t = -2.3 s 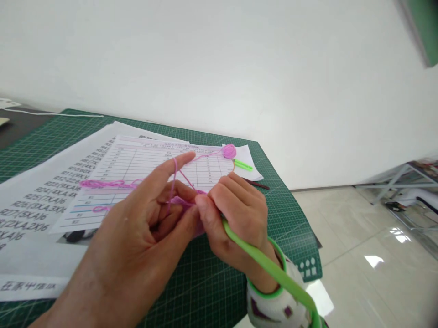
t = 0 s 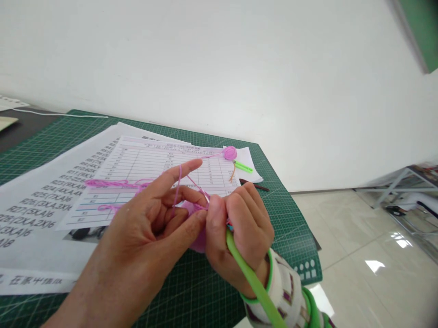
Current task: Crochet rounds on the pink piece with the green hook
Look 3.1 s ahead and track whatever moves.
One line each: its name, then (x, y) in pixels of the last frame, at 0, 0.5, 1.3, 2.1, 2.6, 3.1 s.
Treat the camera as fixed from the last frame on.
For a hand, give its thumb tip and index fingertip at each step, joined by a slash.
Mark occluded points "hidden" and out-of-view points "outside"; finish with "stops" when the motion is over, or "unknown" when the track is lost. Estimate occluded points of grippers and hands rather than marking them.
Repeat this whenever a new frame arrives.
green crochet hook: (248, 272) (277, 270) (288, 254) (262, 262) (279, 263) (281, 245)
pink crocheted piece: (197, 231) (202, 252) (208, 248) (201, 255) (208, 246) (204, 252)
loose pink yarn: (179, 178) (186, 183) (191, 184) (182, 171) (187, 174) (185, 174)
left hand: (214, 211)/(201, 165) (203, 216)/(209, 178) (213, 216)/(214, 176) (200, 223)/(198, 172) (214, 223)/(202, 163) (209, 223)/(199, 167)
right hand: (215, 199)/(216, 232) (241, 220)/(240, 256) (251, 217)/(258, 251) (219, 238)/(205, 226) (249, 222)/(222, 233) (243, 214)/(228, 236)

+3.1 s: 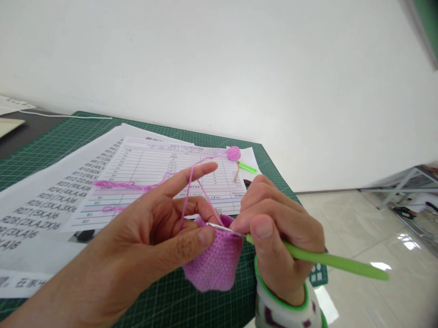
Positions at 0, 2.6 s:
left hand: (216, 226)/(204, 168) (205, 210)/(208, 171)
right hand: (254, 219)/(236, 241) (266, 227)/(240, 252)

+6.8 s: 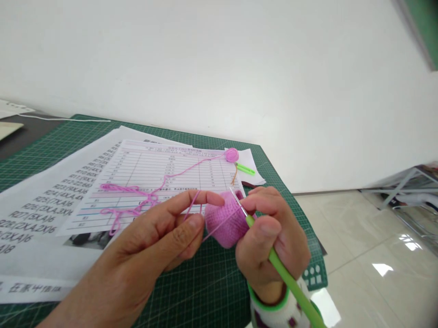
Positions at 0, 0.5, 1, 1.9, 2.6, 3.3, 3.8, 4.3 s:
green crochet hook: (275, 261) (268, 222) (247, 210) (245, 201) (242, 198) (240, 199) (210, 157) (234, 184)
pink crocheted piece: (227, 220) (218, 245) (201, 246) (203, 240) (204, 238) (206, 234) (175, 196) (182, 212)
loose pink yarn: (196, 197) (199, 200) (154, 190) (152, 185) (144, 183) (95, 212) (61, 192) (85, 187)
left hand: (207, 213)/(211, 202) (213, 219)/(213, 227) (199, 212)/(186, 246) (193, 199)/(176, 243) (189, 188)/(171, 229) (201, 195)/(203, 183) (172, 163)/(175, 152) (184, 170)/(194, 166)
right hand: (264, 221)/(239, 215) (227, 188)/(230, 224) (204, 224)/(217, 230) (219, 223)/(209, 218) (235, 221)/(228, 218) (216, 225)/(191, 214) (182, 162)/(170, 157) (174, 158)/(191, 187)

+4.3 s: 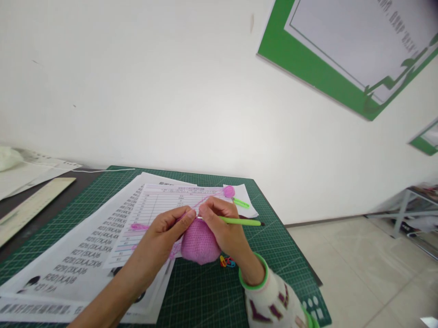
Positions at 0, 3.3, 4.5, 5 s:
green crochet hook: (233, 220) hidden (236, 265) (253, 264)
pink crocheted piece: (201, 241) (214, 270) (207, 259) (209, 266)
loose pink yarn: (147, 227) (184, 215) (180, 218) (179, 216)
left hand: (202, 212)/(206, 208) (218, 253)/(201, 198) (207, 239)/(198, 205) (207, 243)/(194, 202)

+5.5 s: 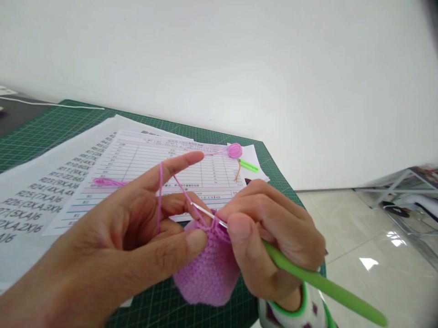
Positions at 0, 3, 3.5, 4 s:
green crochet hook: (289, 266) (300, 265) (300, 272) (316, 247)
pink crocheted piece: (207, 266) (217, 246) (218, 237) (238, 206)
loose pink yarn: (161, 175) (165, 177) (169, 186) (176, 191)
left hand: (202, 226)/(184, 161) (217, 237)/(196, 160) (189, 191)/(191, 181) (194, 206)/(195, 184)
right hand: (232, 215)/(225, 241) (271, 217)/(232, 234) (283, 235)/(252, 219) (314, 221)/(260, 191)

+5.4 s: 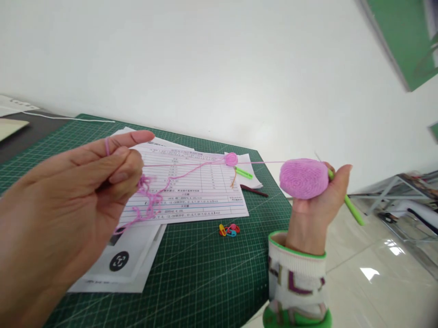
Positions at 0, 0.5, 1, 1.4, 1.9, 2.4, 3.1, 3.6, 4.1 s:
green crochet hook: (342, 193) (346, 193) (319, 180) (271, 181) (282, 189) (266, 192) (256, 214) (255, 223) (258, 231)
pink crocheted piece: (304, 179) (310, 182) (280, 180) (246, 210) (239, 196) (224, 208) (208, 220) (208, 221) (212, 225)
loose pink yarn: (144, 180) (123, 178) (129, 177) (196, 176) (209, 203) (177, 181) (204, 171) (206, 174) (208, 177)
left hand: (122, 151)/(140, 133) (133, 152)/(133, 143) (143, 139)/(138, 118) (202, 171)/(214, 182) (180, 155)/(190, 168) (159, 148)/(175, 129) (194, 177)/(203, 161) (222, 201)/(223, 170) (224, 207)/(229, 172)
right hand: (355, 165)/(323, 170) (330, 158)/(325, 156) (300, 152)/(295, 150) (258, 156)/(251, 183) (269, 158)/(255, 177) (250, 162)/(239, 184) (236, 179)/(221, 203) (232, 186)/(218, 206) (221, 198)/(218, 207)

